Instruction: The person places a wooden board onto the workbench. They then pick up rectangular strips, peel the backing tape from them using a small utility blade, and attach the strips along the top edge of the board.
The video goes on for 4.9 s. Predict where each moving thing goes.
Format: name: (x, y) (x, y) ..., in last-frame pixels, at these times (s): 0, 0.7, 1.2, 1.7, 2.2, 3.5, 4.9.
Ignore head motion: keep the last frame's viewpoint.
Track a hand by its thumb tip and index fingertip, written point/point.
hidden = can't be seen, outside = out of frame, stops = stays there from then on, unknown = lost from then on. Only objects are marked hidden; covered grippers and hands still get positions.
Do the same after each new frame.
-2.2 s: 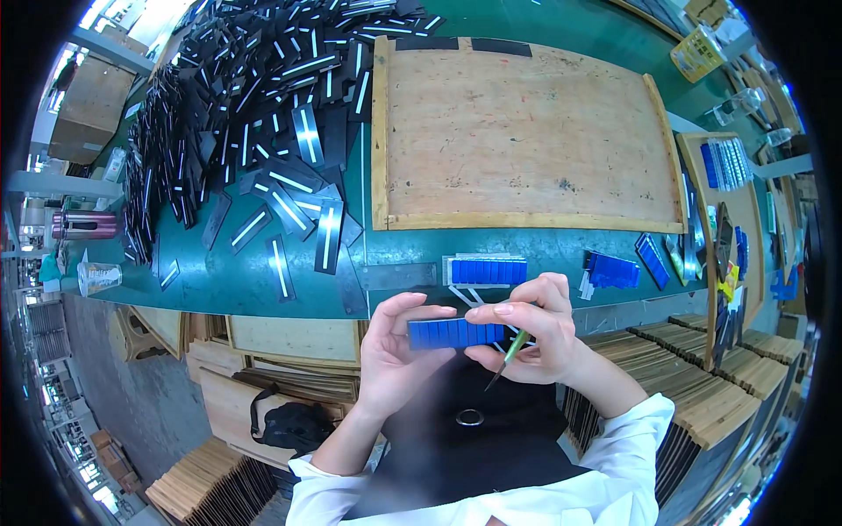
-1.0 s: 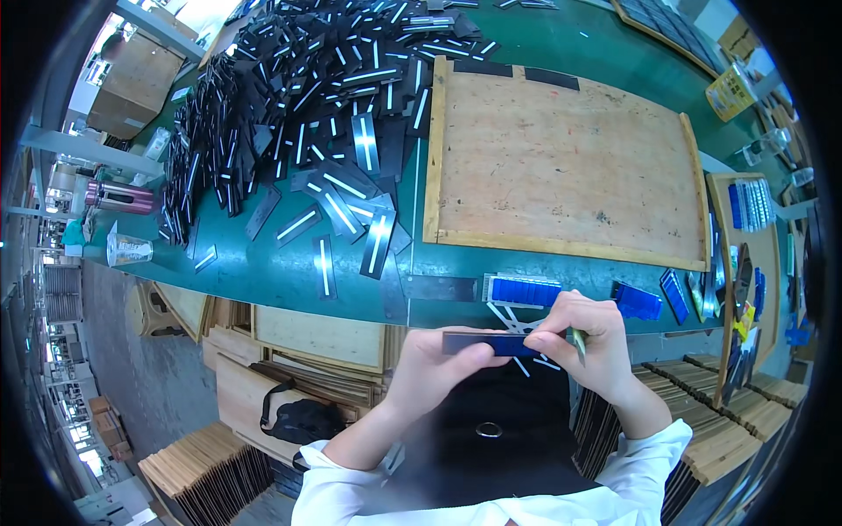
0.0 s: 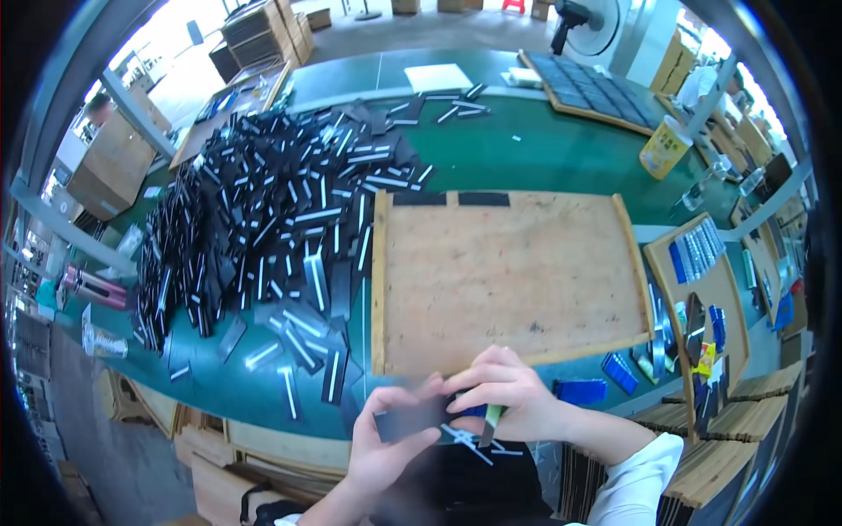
green utility knife: (491, 421) (569, 210) (598, 244) (530, 411) (477, 453) (508, 422) (490, 468)
black backing strip: (418, 417) (539, 202) stops
black backing strip: (394, 408) (394, 408) (394, 408) (400, 412) (415, 472) (408, 437) (430, 451)
blue solar cell strip: (466, 405) (466, 405) (466, 405) (466, 405) (466, 405) (465, 405) (441, 453)
left hand: (436, 433)/(414, 404) (365, 423)/(332, 379) (378, 423)/(351, 383) (418, 441)/(406, 413) (422, 474)/(391, 434) (406, 451)/(390, 418) (439, 465)/(412, 420)
right hand: (457, 429)/(454, 407) (565, 210)/(563, 204) (578, 253)/(576, 235) (522, 414)/(510, 401) (450, 459)/(455, 455) (489, 414)/(488, 399) (464, 458)/(478, 435)

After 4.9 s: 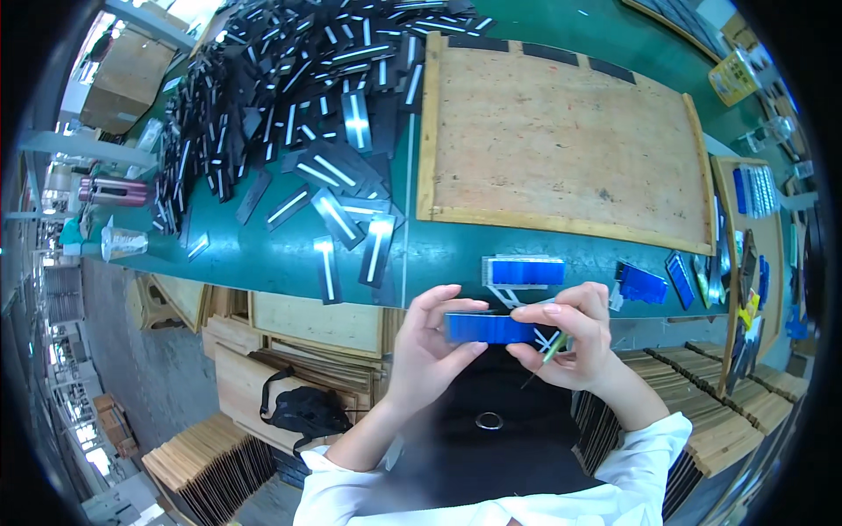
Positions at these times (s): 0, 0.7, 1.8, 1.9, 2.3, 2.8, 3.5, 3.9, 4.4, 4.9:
green utility knife: (547, 356) (543, 356) (583, 328) (582, 329) (585, 329) (581, 293) (586, 242) (682, 116) (673, 109) (672, 106)
black backing strip: (484, 320) (486, 324) (498, 317) (500, 317) (491, 325) (530, 284) (531, 206) (658, 99) stops
blue solar cell strip: (491, 329) (487, 330) (498, 327) (500, 326) (500, 330) (522, 302) hidden hidden hidden hidden
left hand: (482, 348)/(457, 286) (475, 350)/(449, 284) (459, 321)/(461, 308) (458, 319)/(466, 308) (500, 332)/(505, 321) (501, 325)/(519, 280) (507, 284)/(436, 196) (392, 262)/(384, 233) (391, 267)/(385, 243) (376, 285)/(366, 264)
right hand: (514, 341)/(544, 305) (508, 347)/(536, 304) (534, 327)/(542, 324) (533, 328)/(543, 324) (531, 329)/(541, 325) (535, 299)/(534, 304) (565, 231)/(569, 216) (679, 116)/(676, 102) (675, 110)/(665, 91) (674, 104)/(661, 86)

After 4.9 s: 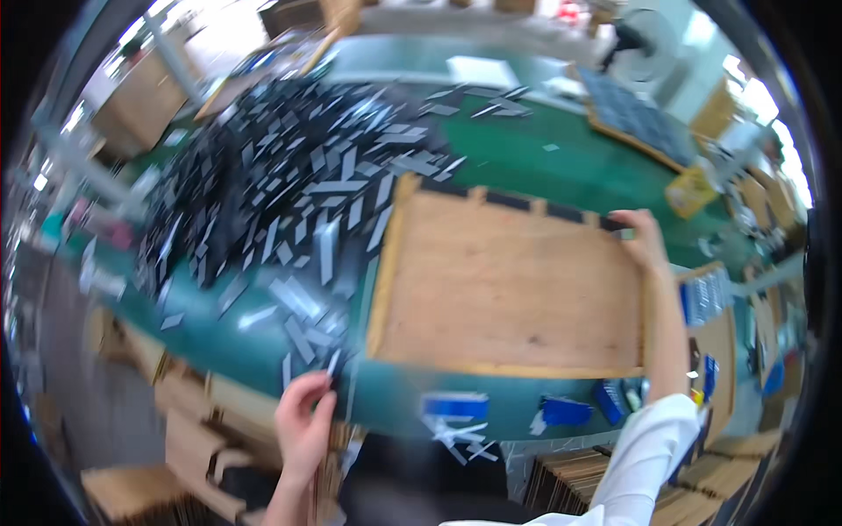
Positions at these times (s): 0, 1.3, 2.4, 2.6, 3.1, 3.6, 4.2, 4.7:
green utility knife: (624, 234) (442, 447) (490, 426) (489, 427) (480, 445) (461, 466) (485, 458) (470, 478)
black backing strip: (333, 367) (389, 455) (405, 426) (406, 428) (405, 430) (418, 436) stops
blue solar cell strip: (457, 406) (457, 406) (457, 404) (455, 407) (453, 410) (436, 424) (447, 428) (419, 452)
left hand: (331, 398)/(324, 379) (390, 470)/(383, 429) (395, 439)/(386, 403) (397, 442)/(390, 407) (399, 443)/(387, 404) (416, 449)/(401, 405) (418, 452)/(404, 409) (419, 459)/(396, 410)
right hand: (626, 232)/(616, 217) (421, 460)/(426, 431) (472, 416)/(474, 394) (472, 418)/(475, 392) (472, 423)/(470, 416) (457, 436)/(459, 444) (466, 432)/(484, 426) (446, 459)/(463, 447)

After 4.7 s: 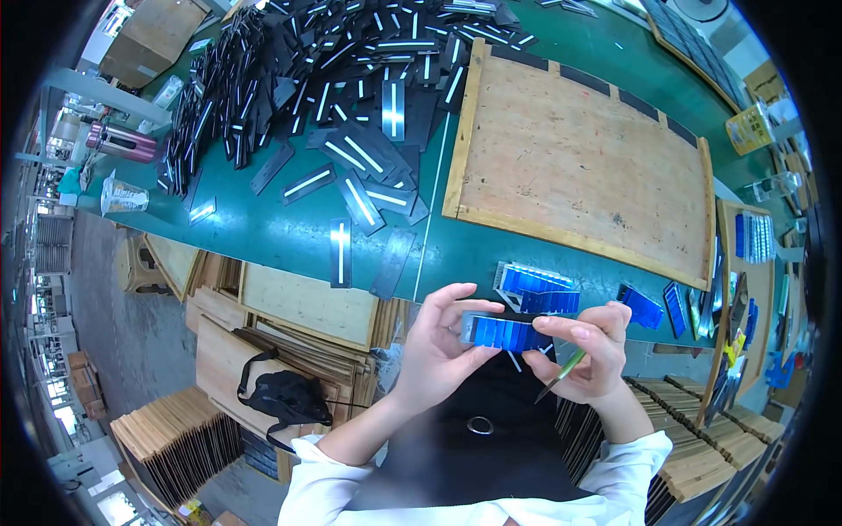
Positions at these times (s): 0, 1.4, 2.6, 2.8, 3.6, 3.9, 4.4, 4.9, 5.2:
green utility knife: (563, 372) (556, 371) (559, 365) (561, 366) (564, 366) (565, 366) (598, 337) (590, 337) (603, 333)
black backing strip: (497, 322) (503, 325) (502, 329) (504, 330) (505, 331) (509, 330) (506, 342) (508, 351) (510, 350)
blue solar cell strip: (509, 334) (508, 334) (507, 335) (510, 336) (511, 336) (517, 336) (510, 348) (512, 356) (514, 356)
left hand: (495, 350)/(472, 286) (498, 354)/(481, 299) (489, 355)/(464, 319) stops
right hand: (529, 349)/(568, 325) (520, 352)/(556, 320) (525, 351)/(553, 301) (526, 352)/(562, 300) (525, 352)/(562, 302) (524, 353)/(561, 302) (564, 338)/(550, 321) (560, 344)/(547, 341) (568, 319)/(557, 302)

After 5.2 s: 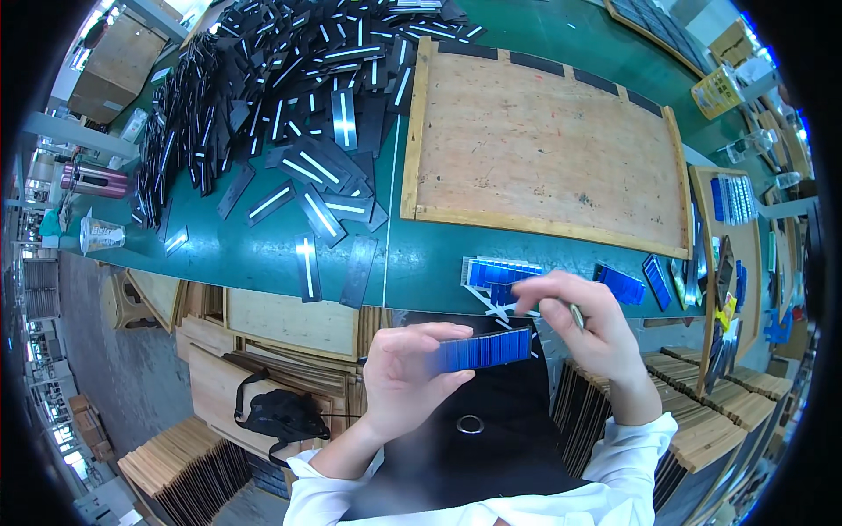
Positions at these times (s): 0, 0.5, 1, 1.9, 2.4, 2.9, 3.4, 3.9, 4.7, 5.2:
green utility knife: (576, 317) (558, 317) (569, 324) (560, 308) (558, 297) (555, 273) (519, 275) (513, 75) (585, 107) (586, 281)
black backing strip: (482, 346) (476, 346) (475, 323) (470, 323) (471, 311) (483, 281) (425, 247) (467, 51) stops
blue solar cell strip: (483, 351) (478, 353) (480, 334) (472, 328) (472, 318) (488, 294) hidden hidden hidden hidden
left hand: (468, 377)/(430, 341) (471, 377)/(428, 337) (439, 340)/(429, 314) (482, 353)/(490, 324) (459, 325)/(471, 311) (461, 317)/(477, 256) (450, 280)/(425, 228) (394, 249)/(380, 220) (365, 287)/(357, 261) (377, 311)/(351, 267)
right hand: (538, 307)/(524, 291) (517, 327)/(535, 300) (510, 329)/(520, 324) (509, 319)/(518, 323) (509, 305)/(513, 306) (502, 281)/(504, 291) (470, 286)/(473, 254) (498, 73)/(503, 65) (567, 115)/(560, 106) (571, 275)/(555, 246)

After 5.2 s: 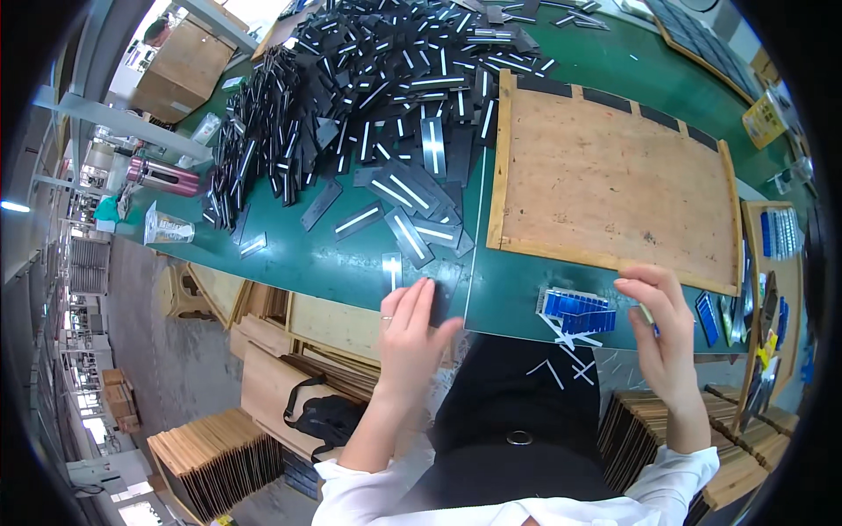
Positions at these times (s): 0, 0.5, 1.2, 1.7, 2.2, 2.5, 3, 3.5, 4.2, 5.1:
green utility knife: (647, 316) (613, 339) (551, 374) (610, 355) (612, 350) (605, 365) (590, 395) stops
black backing strip: (438, 300) (465, 317) (514, 378) (506, 346) (514, 344) (520, 349) (537, 355) (537, 354) (543, 354) (544, 361)
blue solar cell strip: (588, 321) (588, 321) (588, 321) (588, 321) (589, 322) (606, 345) (547, 372) stops
left hand: (453, 329)/(435, 286) (450, 333)/(465, 307) (507, 400)/(514, 356) (497, 365)/(485, 322) (508, 363)/(496, 319) (516, 366)/(503, 317) (535, 381)/(520, 328) (533, 380)/(516, 328) (537, 383)/(515, 336) (532, 385)/(504, 353)
right hand: (635, 310)/(625, 283) (610, 344)/(600, 315) (529, 386)/(552, 319) (596, 337)/(607, 316) (599, 336)/(609, 315) (599, 359)/(599, 361) (563, 384)/(580, 357) (566, 380)/(590, 347) (566, 377)/(590, 341) (557, 380)/(594, 333)

